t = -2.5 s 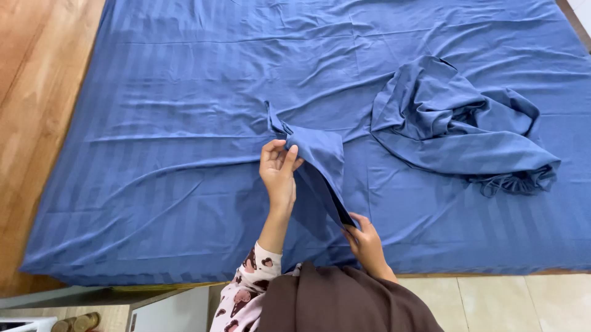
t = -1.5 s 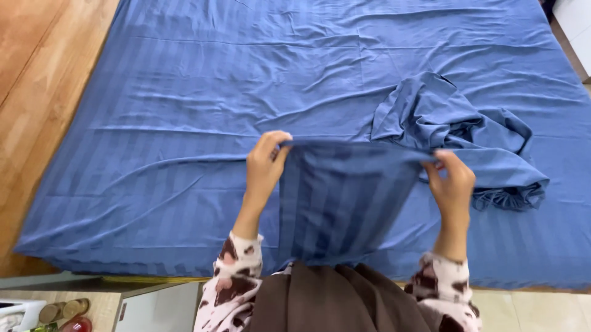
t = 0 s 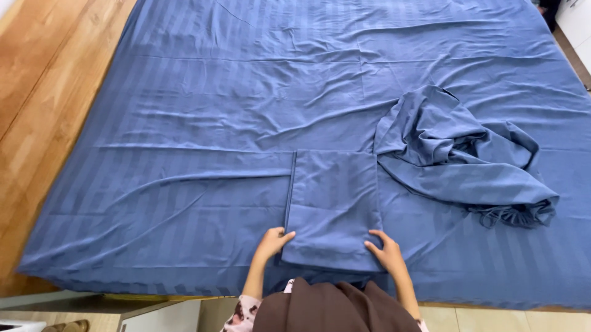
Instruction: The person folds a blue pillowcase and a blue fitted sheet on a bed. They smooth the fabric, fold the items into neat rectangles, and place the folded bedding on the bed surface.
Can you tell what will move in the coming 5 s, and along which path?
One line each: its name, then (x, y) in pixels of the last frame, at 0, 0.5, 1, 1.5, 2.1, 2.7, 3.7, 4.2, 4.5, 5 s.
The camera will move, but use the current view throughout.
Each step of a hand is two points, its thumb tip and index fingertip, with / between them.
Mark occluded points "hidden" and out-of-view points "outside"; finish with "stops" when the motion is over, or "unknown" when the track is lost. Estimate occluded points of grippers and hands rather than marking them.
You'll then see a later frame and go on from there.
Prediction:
blue striped pillowcase: (333, 208) (334, 211) (334, 211) (334, 211) (334, 211) (334, 211) (334, 211) (335, 213) (335, 218) (336, 197)
left hand: (294, 233)/(284, 240) (316, 202)/(310, 186) (320, 197)/(309, 181) (312, 157)/(304, 146) (326, 150)/(326, 140) (347, 210)/(342, 190) (275, 222)/(286, 209) (287, 216)/(301, 208) (283, 224)/(300, 217) (294, 192)/(290, 199)
right hand: (365, 241)/(371, 229) (343, 208)/(354, 192) (347, 208)/(362, 194) (358, 170)/(369, 159) (357, 162)/(371, 150) (345, 215)/(358, 199) (392, 237)/(385, 220) (387, 235)/(369, 215) (388, 241)/(369, 227) (378, 202)/(379, 208)

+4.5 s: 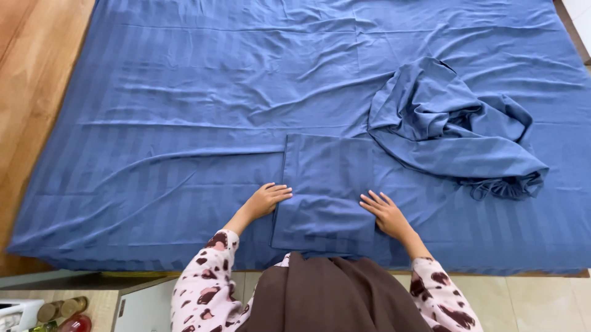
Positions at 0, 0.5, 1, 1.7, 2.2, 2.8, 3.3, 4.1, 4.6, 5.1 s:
blue striped pillowcase: (327, 194) (328, 172) (324, 178) (328, 170) (325, 171) (325, 171) (328, 175) (159, 188) (154, 189) (154, 189)
left hand: (275, 200)/(292, 194) (286, 169)/(282, 175) (287, 174)/(277, 190) (289, 158)/(282, 159) (321, 162)/(318, 147) (315, 170)/(307, 153) (293, 165)/(280, 164) (160, 227)/(143, 239) (187, 196)/(161, 194) (185, 190)/(160, 188)
right hand: (378, 215)/(360, 202) (370, 176)/(370, 183) (366, 186)/(371, 195) (365, 172)/(368, 166) (327, 170)/(333, 154) (341, 172)/(352, 156) (354, 180)/(360, 167) (178, 143)/(163, 126) (241, 171)/(230, 158) (367, 183)/(369, 169)

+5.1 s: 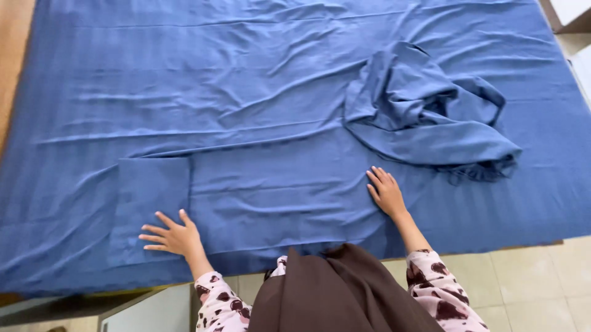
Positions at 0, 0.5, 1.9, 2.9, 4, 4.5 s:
blue sheet with gathered end: (425, 127) (423, 134) (348, 167) (326, 179) (344, 164) (339, 174)
left hand: (182, 210)/(155, 211) (326, 184)/(321, 176) (361, 217)/(319, 197) (321, 260)/(312, 234) (291, 125)/(291, 128) (291, 165)/(288, 166)
right hand: (368, 186)/(368, 171) (412, 165)/(411, 158) (385, 180)/(382, 174) (365, 163)/(364, 161) (403, 154)/(410, 144) (395, 147)/(392, 132)

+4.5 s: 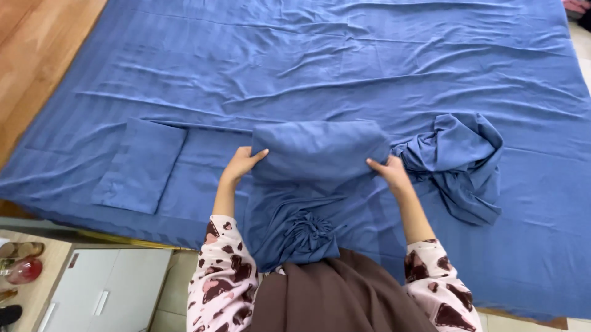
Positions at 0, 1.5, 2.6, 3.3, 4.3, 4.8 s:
blue sheet with gathered end: (316, 175) (305, 188) (364, 161) (351, 194) (338, 169) (325, 173)
left hand: (267, 152)/(267, 154) (243, 191)/(242, 185) (259, 117)/(241, 81) (251, 155)/(224, 117) (296, 93)/(287, 70) (263, 183)/(267, 194)
right hand: (370, 159)/(374, 147) (363, 193)/(362, 193) (487, 115)/(520, 79) (457, 147)/(464, 138) (414, 101)/(423, 82) (380, 197)/(382, 200)

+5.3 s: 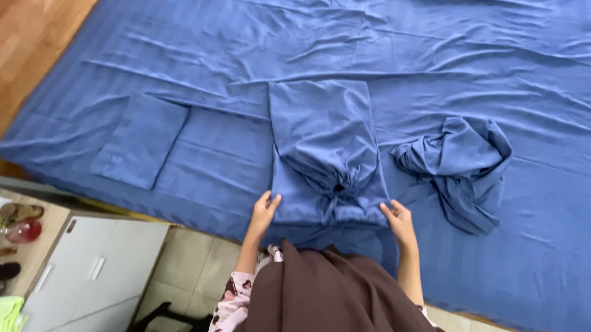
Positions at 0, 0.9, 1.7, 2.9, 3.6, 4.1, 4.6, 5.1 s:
blue sheet with gathered end: (326, 152) (322, 157) (325, 156) (325, 155) (328, 163) (324, 137) (320, 131) (319, 123)
left hand: (282, 198)/(280, 192) (327, 190)/(322, 182) (326, 193)/(323, 189) (270, 193)/(288, 176) (277, 212)/(304, 204) (279, 129)/(283, 137) (276, 107)/(271, 101) (282, 98)/(266, 81)
right hand: (379, 207)/(379, 207) (345, 186)/(350, 174) (334, 193)/(337, 186) (385, 187)/(377, 167) (382, 212)/(356, 199) (370, 138)/(367, 147) (362, 110)/(367, 105) (357, 100)/(368, 88)

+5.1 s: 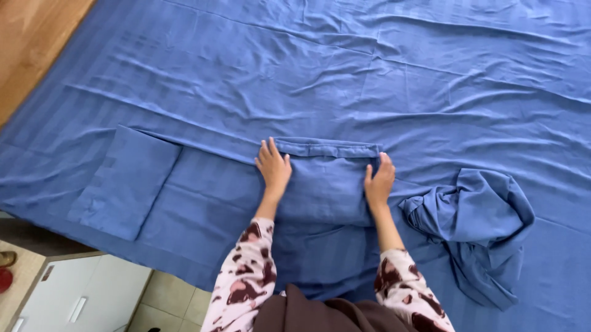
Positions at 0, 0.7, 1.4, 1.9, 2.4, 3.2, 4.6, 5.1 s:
blue sheet with gathered end: (326, 182) (323, 184) (323, 184) (323, 186) (343, 219) (342, 219) (333, 241) (352, 242)
left hand: (287, 155)/(270, 138) (318, 168)/(313, 152) (286, 203)/(280, 187) (267, 213)/(260, 213) (285, 242)/(277, 233) (292, 238)/(282, 228) (269, 229)/(255, 207) (362, 206)/(348, 178)
right hand: (370, 165)/(383, 153) (345, 168)/(358, 157) (358, 215)/(366, 201) (370, 224)/(381, 226) (403, 258)/(410, 255) (343, 248)/(349, 231) (311, 288)/(307, 275) (386, 272)/(373, 261)

